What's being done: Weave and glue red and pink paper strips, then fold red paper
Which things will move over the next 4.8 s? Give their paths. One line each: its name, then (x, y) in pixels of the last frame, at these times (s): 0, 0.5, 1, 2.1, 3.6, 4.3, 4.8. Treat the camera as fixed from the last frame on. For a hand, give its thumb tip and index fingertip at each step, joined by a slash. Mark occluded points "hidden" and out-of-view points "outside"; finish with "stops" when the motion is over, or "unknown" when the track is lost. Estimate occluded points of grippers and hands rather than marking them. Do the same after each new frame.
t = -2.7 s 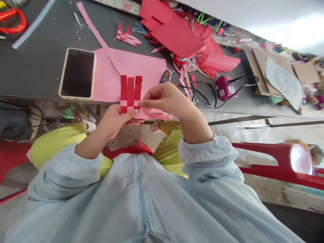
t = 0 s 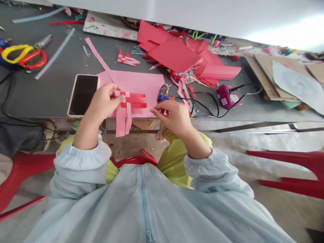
red and pink woven paper strips: (127, 103) (127, 98) (133, 97) (131, 98) stops
blue hot glue gun: (164, 99) (166, 100) (165, 100) hidden (155, 80) stops
left hand: (124, 98)/(123, 93) (123, 94)/(128, 78) (132, 104)/(132, 105) (125, 102)/(127, 93) stops
right hand: (153, 109)/(153, 112) (164, 108)/(170, 101) (166, 108)/(171, 99) unknown

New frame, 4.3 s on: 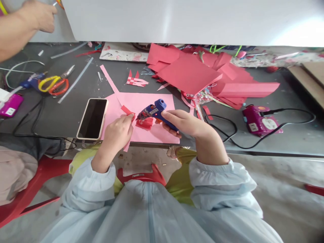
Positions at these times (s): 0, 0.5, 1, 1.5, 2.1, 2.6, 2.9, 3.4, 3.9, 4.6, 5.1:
blue hot glue gun: (157, 111) (158, 111) (158, 111) (159, 111) (159, 110) (158, 110) (158, 110) (178, 95) (175, 97) stops
right hand: (156, 113)/(166, 127) (158, 113)/(164, 127) (158, 114)/(165, 127) (158, 113)/(166, 126) (158, 112)/(165, 125) (158, 112)/(165, 126) (158, 111)/(165, 125) (179, 95)/(176, 112) (176, 97)/(174, 113) stops

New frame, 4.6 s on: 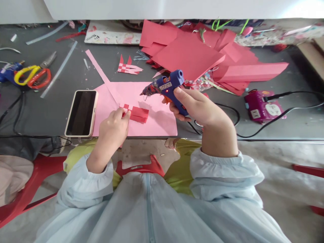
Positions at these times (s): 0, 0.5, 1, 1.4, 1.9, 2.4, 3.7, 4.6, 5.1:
red and pink woven paper strips: (130, 112) (130, 112) (131, 112) (130, 112) (128, 114) (129, 114) (127, 124) (122, 119) (112, 109)
blue hot glue gun: (170, 86) (170, 86) (171, 86) (175, 82) (193, 88) (174, 110) hidden hidden (168, 124)
left hand: (125, 120)/(128, 114) (126, 120)/(131, 113) (125, 120)/(130, 113) (125, 119)/(129, 112) (120, 114)/(118, 102) (126, 117)/(124, 102) (128, 125)/(126, 125) (127, 125)/(124, 124) (104, 108)/(111, 105)
right hand: (172, 87)/(168, 104) (171, 87)/(168, 105) (171, 87)/(169, 104) (176, 84)/(176, 102) (197, 99)/(194, 87) (179, 119)/(181, 109) (124, 113)/(129, 114) (131, 121)/(129, 105) (119, 116)/(125, 116)

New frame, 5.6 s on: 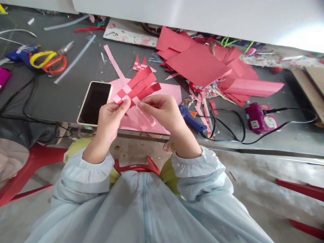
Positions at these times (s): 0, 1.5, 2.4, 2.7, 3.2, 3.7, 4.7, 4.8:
red and pink woven paper strips: (133, 97) (133, 102) (140, 113) (135, 109) (139, 111) (142, 112) (129, 100) (129, 99)
left hand: (131, 101)/(127, 116) (131, 101)/(129, 109) (140, 113)/(132, 121) (134, 107)/(127, 116) (139, 112)/(133, 118) (145, 114)/(136, 121) (126, 100)/(121, 108) (125, 98)/(120, 107)
right hand: (137, 105)/(139, 110) (162, 93)/(161, 96) (176, 86)/(173, 93) (176, 94)/(177, 98) (146, 111)/(144, 112) (146, 113)/(149, 116) (164, 115)/(165, 117) (158, 127)/(157, 131)

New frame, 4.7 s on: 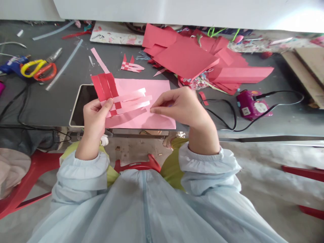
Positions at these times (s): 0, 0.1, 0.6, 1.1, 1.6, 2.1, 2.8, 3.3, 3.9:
red and pink woven paper strips: (116, 101) (116, 99) (111, 99) (117, 101) (126, 99) (130, 100) (135, 102) (132, 106) (134, 104)
left hand: (113, 100)/(110, 108) (112, 99)/(109, 108) (108, 97)/(107, 108) (112, 98)/(112, 110) (120, 105)/(121, 113) unknown
right hand: (151, 111)/(152, 114) (147, 124)/(147, 127) (133, 149)/(145, 148) (133, 120)/(135, 121) (134, 103)/(139, 110) (138, 100)/(137, 100) (142, 102)/(141, 106) (140, 106)/(139, 110) (139, 106)/(142, 108)

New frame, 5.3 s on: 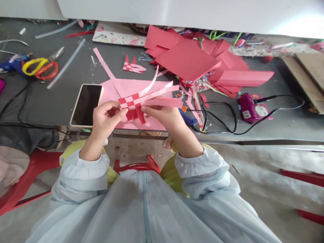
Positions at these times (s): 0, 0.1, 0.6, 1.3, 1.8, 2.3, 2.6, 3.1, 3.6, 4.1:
red and pink woven paper strips: (135, 103) (131, 101) (130, 99) (132, 100) (130, 103) (124, 104) (119, 99) (123, 96) stops
blue hot glue gun: (186, 117) (186, 117) (186, 117) (186, 117) (186, 117) (186, 117) (186, 117) (180, 105) (237, 111) (232, 112)
left hand: (129, 110)/(122, 112) (123, 107)/(119, 110) (116, 113)/(122, 103) (115, 103)/(111, 96) (130, 108)/(130, 108) (130, 108)/(123, 112) (127, 104)/(116, 110) (130, 103)/(120, 104) stops
right hand: (140, 109)/(142, 108) (140, 108)/(140, 105) (155, 101)/(146, 107) (148, 102)/(150, 103) (143, 105)/(144, 105) (138, 109)/(141, 109) (172, 110)/(173, 100) (180, 116)/(181, 114) (233, 120)/(232, 115) (226, 120)/(230, 117)

